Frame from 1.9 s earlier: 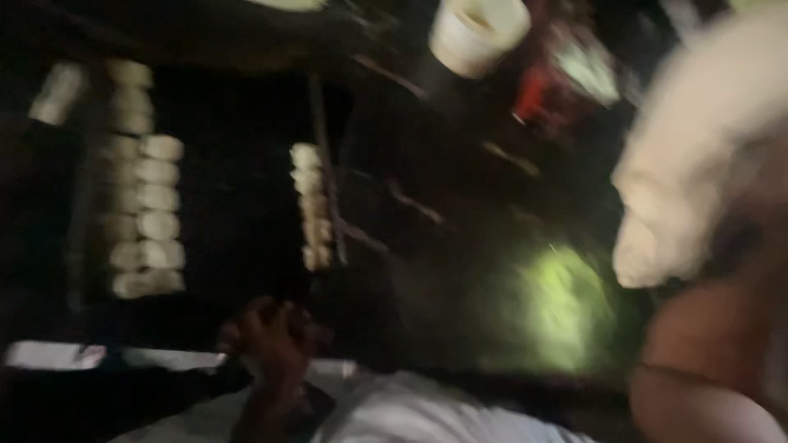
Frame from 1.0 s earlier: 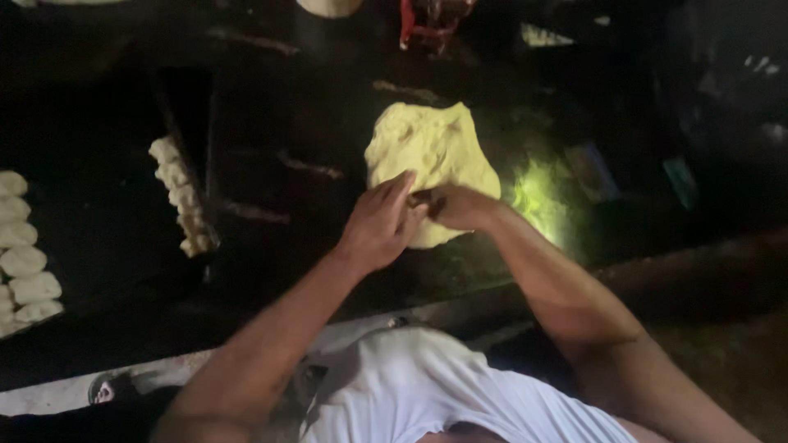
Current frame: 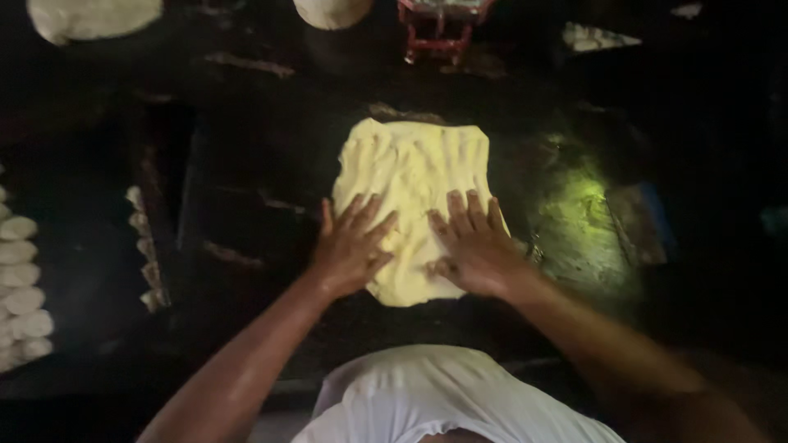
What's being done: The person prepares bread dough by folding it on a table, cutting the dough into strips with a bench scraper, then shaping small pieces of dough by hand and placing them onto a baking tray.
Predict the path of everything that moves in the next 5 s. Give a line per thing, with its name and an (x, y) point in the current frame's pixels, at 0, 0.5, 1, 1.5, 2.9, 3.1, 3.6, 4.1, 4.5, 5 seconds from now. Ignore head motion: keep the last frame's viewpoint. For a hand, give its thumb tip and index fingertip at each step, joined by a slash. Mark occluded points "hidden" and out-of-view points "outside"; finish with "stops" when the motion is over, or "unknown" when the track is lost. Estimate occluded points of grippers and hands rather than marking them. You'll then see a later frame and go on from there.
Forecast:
large slab of dough: (415, 209) (407, 212) (406, 200) (370, 284) (429, 271) (425, 272) (394, 257) (400, 252) (414, 258) (412, 290)
left hand: (392, 250)/(397, 207) (391, 309)/(387, 266) (372, 124)/(349, 97) (310, 359)/(317, 332) (523, 266)/(510, 213) (513, 258)/(506, 217) (381, 278)/(362, 228) (406, 266)/(390, 234) (383, 309)/(349, 268) (347, 299)/(320, 243)
right hand: (426, 262)/(430, 205) (431, 330)/(426, 271) (430, 139)/(432, 114) (450, 337)/(440, 316) (571, 286)/(567, 268) (549, 281)/(547, 261) (407, 257)/(417, 211) (415, 273)/(401, 230) (471, 268)/(478, 237) (477, 282)/(472, 210)

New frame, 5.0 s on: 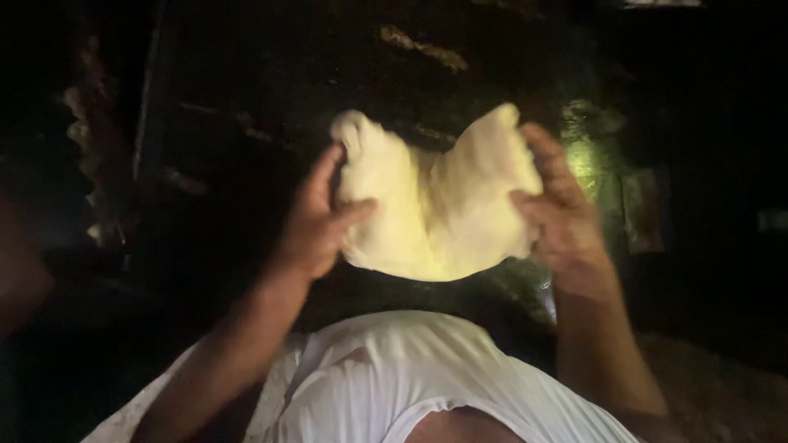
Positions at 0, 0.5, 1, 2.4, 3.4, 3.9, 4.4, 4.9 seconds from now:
large slab of dough: (437, 209) (361, 173) (351, 181) (456, 164) stops
blue-handled bench scraper: (645, 210) (645, 210) (645, 210) (645, 210) (652, 171) (653, 161) (508, 54) (459, 101)
left hand: (371, 206)/(346, 148) (251, 166)/(203, 120) (331, 140)/(341, 113) (385, 221)/(382, 187) (359, 252)/(335, 217) (352, 251)/(336, 218) (348, 260)/(327, 224) (356, 258)/(337, 226)
right hand: (512, 205)/(521, 133) (445, 206)/(489, 136) (357, 189)/(356, 140) (731, 307)/(571, 188) (512, 141)/(533, 115) (555, 205)/(572, 188) (484, 82)/(504, 20) (445, 107)/(451, 72)

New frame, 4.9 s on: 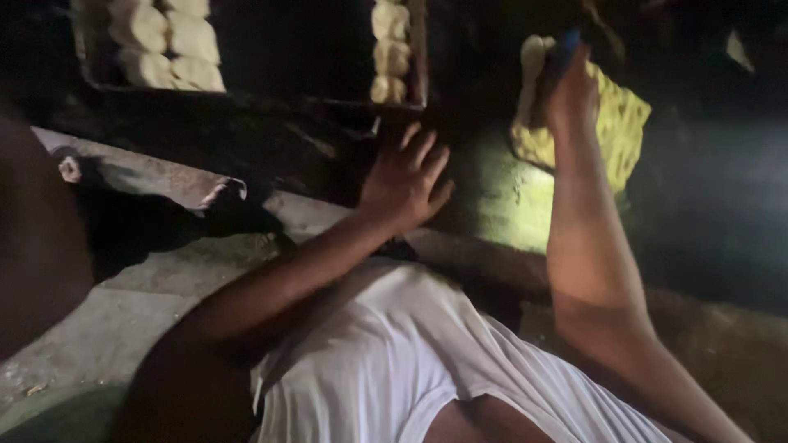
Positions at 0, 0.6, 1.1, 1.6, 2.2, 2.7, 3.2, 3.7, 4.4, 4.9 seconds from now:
blue-handled bench scraper: (554, 74) (624, 95) (578, 98) (577, 139) (600, 124) (588, 164) (609, 80) (595, 171) (634, 105) (605, 173)
left hand: (450, 183)/(443, 145) (456, 188)/(455, 150) (459, 183)/(456, 148) (476, 179)/(473, 147) (479, 186)/(476, 151) (475, 188)/(470, 158) (462, 184)/(459, 155) (482, 186)/(478, 156) (471, 176)/(466, 149) (474, 171)/(471, 142)
right hand: (558, 70)/(580, 37) (620, 90)/(659, 58) (591, 87)/(594, 90) (587, 144)/(601, 120) (608, 120)/(613, 110) (594, 174)/(622, 139) (621, 85)/(642, 61) (600, 156)/(605, 141) (655, 95)/(666, 80) (613, 169)/(623, 151)

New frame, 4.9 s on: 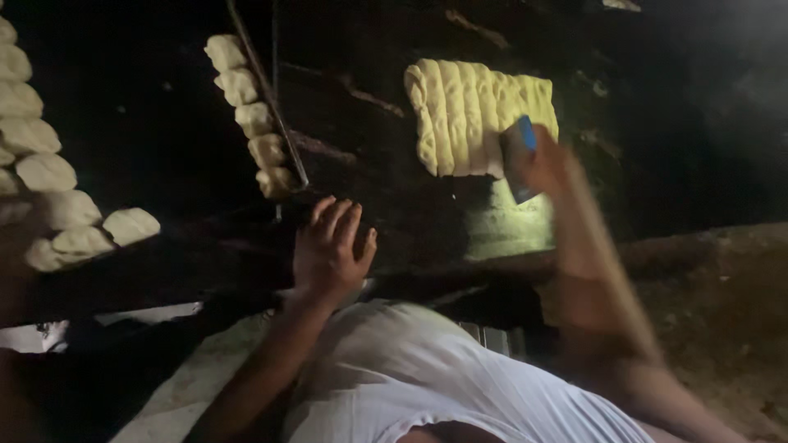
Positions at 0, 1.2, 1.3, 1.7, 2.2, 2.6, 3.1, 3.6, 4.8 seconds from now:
blue-handled bench scraper: (518, 158) (526, 164) (539, 132) (537, 75) (539, 148) (599, 79) (551, 86) (555, 146) (423, 165)
dough strip: hidden hidden hidden hidden hidden (527, 126) (527, 126) (527, 126) (546, 224)
narrow dough strip: hidden hidden hidden hidden hidden (561, 135) (561, 135) (547, 104) (584, 176)
left hand: (372, 232)/(357, 207) (353, 236)/(339, 214) (349, 239)/(336, 218) (344, 238)/(329, 218) (345, 233)/(332, 212) (342, 242)/(328, 221) (340, 240)/(328, 221) (340, 233)/(329, 214) (511, 235)/(513, 188)
right hand: (523, 151)/(527, 129) (528, 165)/(548, 133) (552, 141)/(562, 111) (551, 65)/(557, 39) (538, 133)/(539, 105) (602, 76)/(618, 50) (557, 99)/(564, 82) (560, 154)/(574, 128) (557, 229)/(555, 202)

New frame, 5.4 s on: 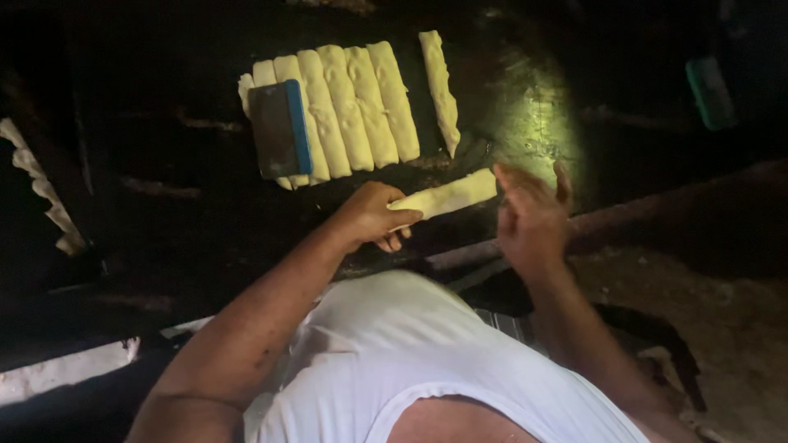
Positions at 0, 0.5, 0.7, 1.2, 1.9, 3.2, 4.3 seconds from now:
blue-handled bench scraper: (280, 129) (280, 129) (280, 129) (280, 129) (280, 129) (364, 101) (449, 183)
dough strip: (446, 197) (442, 208) (442, 209) (444, 213) (425, 231) (396, 236) (358, 244)
left hand: (418, 216)/(412, 221) (411, 224)/(415, 229) (407, 223)/(410, 229) (397, 228)/(402, 231) (370, 243)/(358, 231) (353, 245)/(336, 235) (353, 228)/(338, 228)
right hand: (505, 203)/(493, 183) (473, 225)/(475, 190) (476, 216)/(468, 191) (450, 235)/(437, 206) (411, 263)/(394, 230) (386, 99)/(400, 48) (491, 162)/(501, 139)

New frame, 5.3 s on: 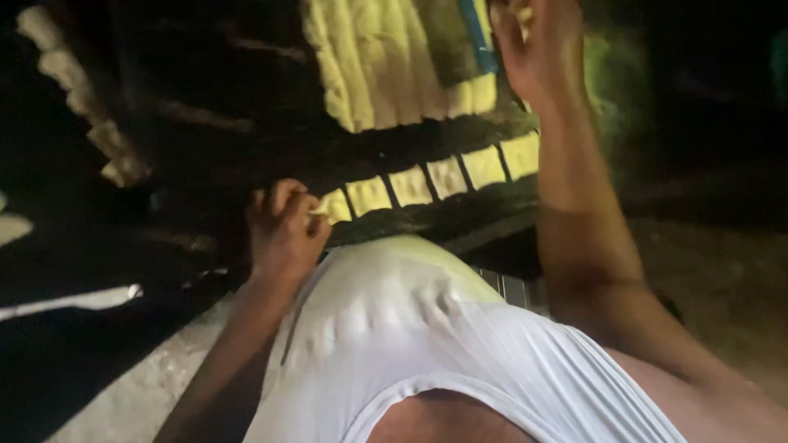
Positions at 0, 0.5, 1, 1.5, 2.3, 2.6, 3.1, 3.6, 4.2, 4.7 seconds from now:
small dough piece: (330, 207) (251, 207) (299, 155) (297, 182) (317, 184) (288, 187) (270, 200) (223, 77) outside hidden
left hand: (319, 217)/(311, 203) (251, 209)/(240, 207) (303, 175)/(298, 146) (311, 186)/(313, 168) (321, 213)/(303, 166) (288, 204)/(302, 183) (266, 208)/(225, 162) (225, 239)/(220, 220) (235, 231)/(235, 216) (251, 209)/(249, 192)

